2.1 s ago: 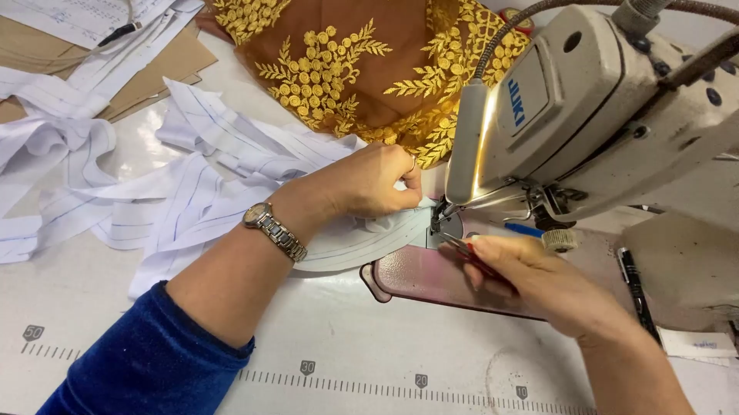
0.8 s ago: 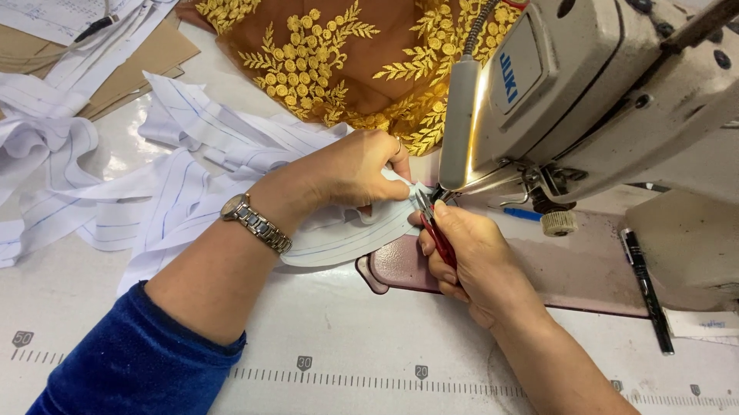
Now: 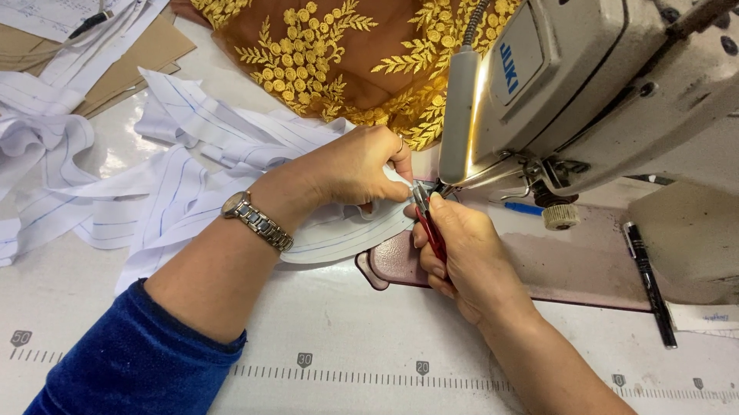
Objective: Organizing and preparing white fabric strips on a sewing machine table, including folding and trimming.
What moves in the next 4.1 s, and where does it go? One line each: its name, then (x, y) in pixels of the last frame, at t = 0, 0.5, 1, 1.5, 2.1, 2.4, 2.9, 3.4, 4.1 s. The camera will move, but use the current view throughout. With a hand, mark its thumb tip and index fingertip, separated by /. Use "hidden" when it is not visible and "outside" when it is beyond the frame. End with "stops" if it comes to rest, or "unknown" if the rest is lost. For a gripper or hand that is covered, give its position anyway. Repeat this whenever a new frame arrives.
red thread snips: (430, 224) (435, 231) (634, 272) outside stops
long white fabric strip: (341, 231) (342, 229) (321, 201) (309, 215) (270, 214) (263, 220) (295, 216) (304, 221) (312, 228)
left hand: (405, 195)/(401, 196) (404, 199)/(404, 197) (335, 82)/(338, 96) (282, 206)/(250, 233) (241, 272)/(245, 264) (270, 267)/(251, 280) (282, 179)/(290, 174) (330, 175)/(326, 182) (336, 189)/(320, 218)
right hand: (433, 190)/(403, 217) (431, 200)/(408, 213) (566, 234)/(574, 220) (547, 239)/(533, 219) (500, 292)/(485, 280) (493, 298)/(481, 287) (500, 293)/(490, 290) stops

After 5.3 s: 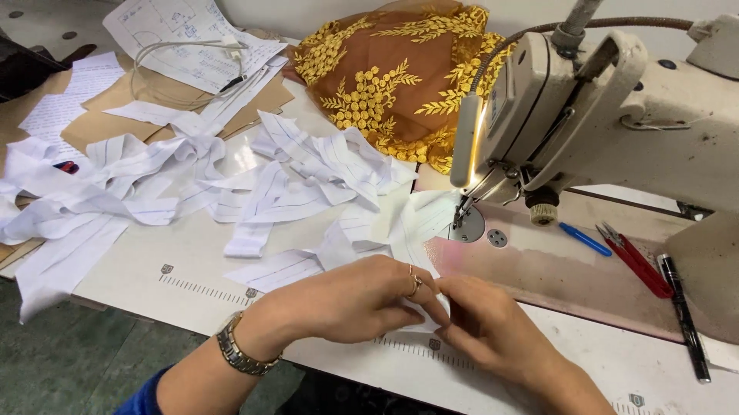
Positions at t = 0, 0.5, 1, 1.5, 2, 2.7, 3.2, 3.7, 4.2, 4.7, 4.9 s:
long white fabric strip: (358, 236) (384, 239) (324, 212) (405, 259) (487, 278) (322, 219) (311, 223) (382, 241) (425, 270) (413, 281) (434, 264)
left hand: (413, 315)/(446, 327) (294, 224)/(307, 205) (221, 125)/(246, 109) (373, 273)/(430, 257) (385, 320)/(399, 259) (243, 215)/(228, 207) (378, 266)/(390, 268) (261, 246)/(266, 241) (350, 277)/(369, 266) (387, 294)/(411, 260) (377, 271)/(379, 265)
right hand: (442, 323)/(427, 309) (503, 277)/(495, 273) (494, 278)/(491, 277) (472, 302)/(469, 250) (512, 273)/(499, 252) (641, 301)/(618, 249) (445, 313)/(438, 245) (589, 275)/(576, 259) (503, 286)/(488, 263) (410, 329)/(419, 235) (516, 283)/(500, 264)

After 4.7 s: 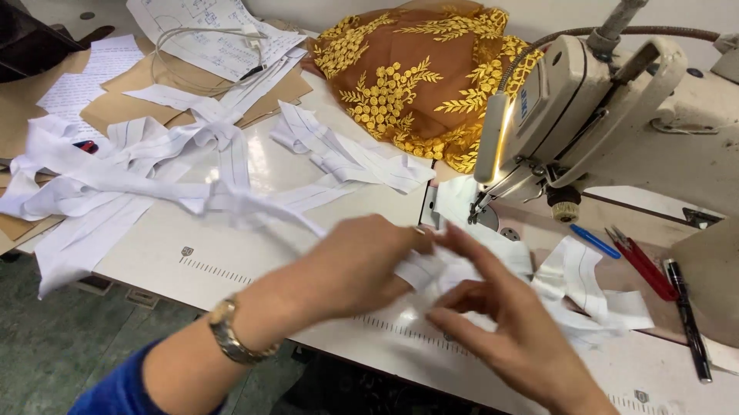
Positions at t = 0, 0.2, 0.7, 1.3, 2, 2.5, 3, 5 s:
long white fabric strip: (433, 271) (452, 257) (448, 278) (481, 253) (479, 257) (442, 262) (486, 263) (388, 224)
left hand: (408, 283)/(430, 251) (400, 259)/(401, 254) (434, 286)/(437, 267) (411, 277)/(416, 263) (434, 290)/(440, 260) (367, 256)/(393, 244) (292, 200)/(291, 192) (262, 192)/(270, 184)
right hand: (433, 316)/(443, 226) (530, 278)/(513, 260) (444, 295)/(443, 243) (435, 315)/(452, 220) (436, 300)/(427, 260) (442, 304)/(461, 219) (637, 267)/(660, 241) unknown

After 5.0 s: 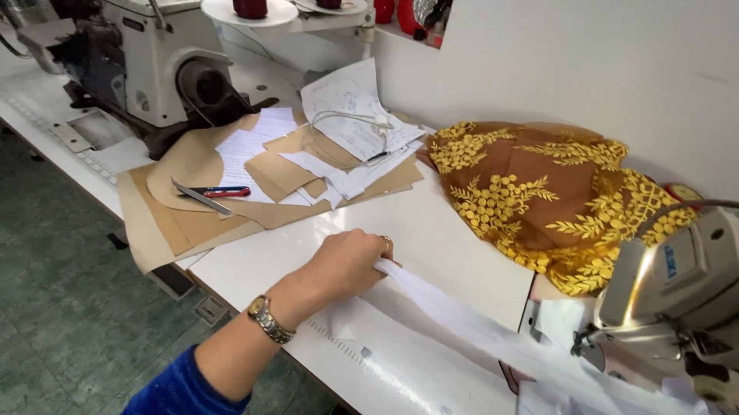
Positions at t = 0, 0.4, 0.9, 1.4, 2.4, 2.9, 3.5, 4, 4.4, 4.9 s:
long white fabric strip: (497, 340) (552, 371) outside (525, 368) (461, 281) (495, 288) (476, 334) (447, 306) (460, 304) (472, 311)
left hand: (381, 274)/(388, 267) (497, 395)/(523, 377) (434, 309)/(471, 308) (489, 386)/(515, 335) (458, 206)/(455, 202) (538, 360)/(533, 352) (421, 306)/(452, 297) (447, 361)/(435, 358) (487, 391)/(483, 393) outside

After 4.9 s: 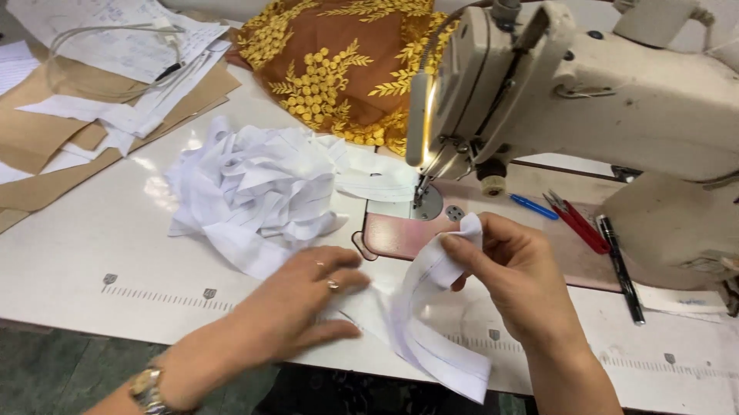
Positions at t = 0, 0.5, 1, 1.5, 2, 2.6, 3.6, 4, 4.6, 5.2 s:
long white fabric strip: (277, 207) (255, 195) (254, 181) (263, 180) (266, 175) (267, 170) (271, 175) stops
left hand: (356, 324)/(364, 279) (128, 69)/(122, 41) (384, 252)/(395, 241) (418, 240)/(416, 242) (417, 232)/(413, 243) (420, 233)/(419, 241) (425, 234)/(420, 247) (425, 234)/(417, 246) (425, 234)/(419, 247) (425, 229)/(416, 240)
right hand: (442, 242)/(440, 250) (411, 251)/(402, 248) (417, 242)/(414, 237) (418, 241)/(415, 239) (459, 221)/(453, 223) (436, 231)/(429, 238) (434, 235)/(428, 243) (447, 229)/(442, 234) (439, 232)/(435, 239) (427, 243)/(423, 246)

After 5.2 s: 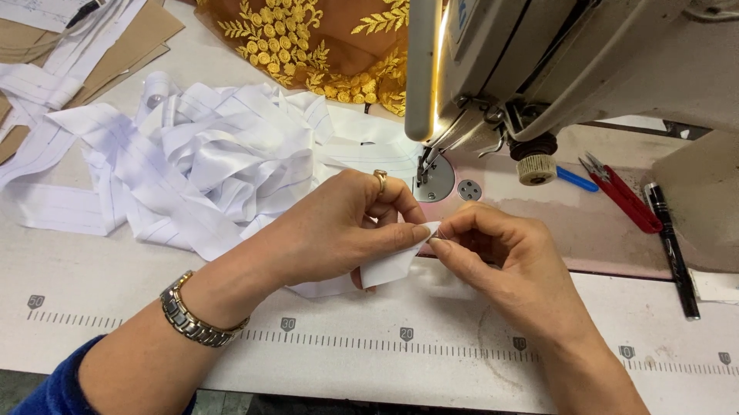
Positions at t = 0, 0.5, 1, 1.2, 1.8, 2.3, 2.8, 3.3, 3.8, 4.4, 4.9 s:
long white fabric strip: (208, 168) (209, 169) (210, 168) (210, 169) (211, 167) (209, 168) (209, 166) (204, 170) (207, 167) (322, 175) (393, 257)
left hand: (432, 232)/(419, 245) (434, 228)/(419, 250) (429, 240)/(412, 257) (430, 240)/(414, 256) (427, 236)/(417, 256) (429, 208)/(423, 227) (429, 207)/(416, 222) (418, 201)/(409, 215) (434, 221)/(433, 231) (442, 259)/(434, 269) (420, 235)/(420, 236)
right hand: (433, 244)/(429, 247) (439, 240)/(428, 242) (457, 233)/(450, 240) (464, 232)/(459, 238) (467, 218)/(456, 224) (447, 225)/(434, 220) (458, 214)/(455, 226) (510, 207)/(504, 222) (463, 210)/(441, 207) outside outside

